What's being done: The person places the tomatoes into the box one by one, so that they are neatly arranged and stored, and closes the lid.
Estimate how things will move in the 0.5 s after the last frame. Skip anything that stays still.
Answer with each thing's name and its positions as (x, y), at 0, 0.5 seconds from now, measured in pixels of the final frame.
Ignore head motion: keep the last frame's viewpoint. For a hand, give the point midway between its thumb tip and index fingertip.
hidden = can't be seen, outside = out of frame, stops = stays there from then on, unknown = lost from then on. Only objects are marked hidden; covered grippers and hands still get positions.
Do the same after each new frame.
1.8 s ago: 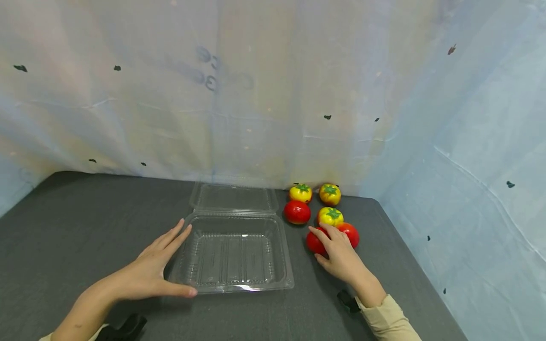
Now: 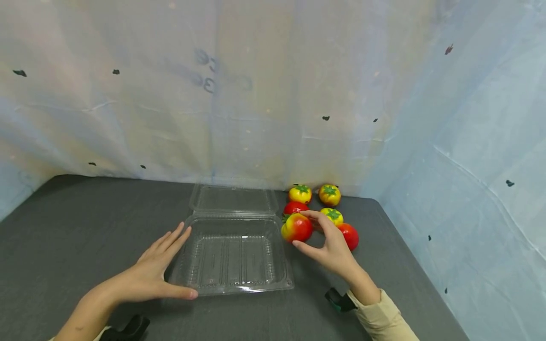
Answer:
red and yellow tomato: (298, 228) (283, 227)
right hand: (294, 231) (279, 226)

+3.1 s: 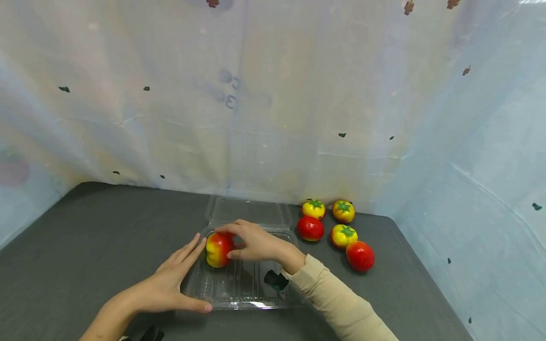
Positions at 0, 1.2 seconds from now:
right hand: (217, 245) (252, 240)

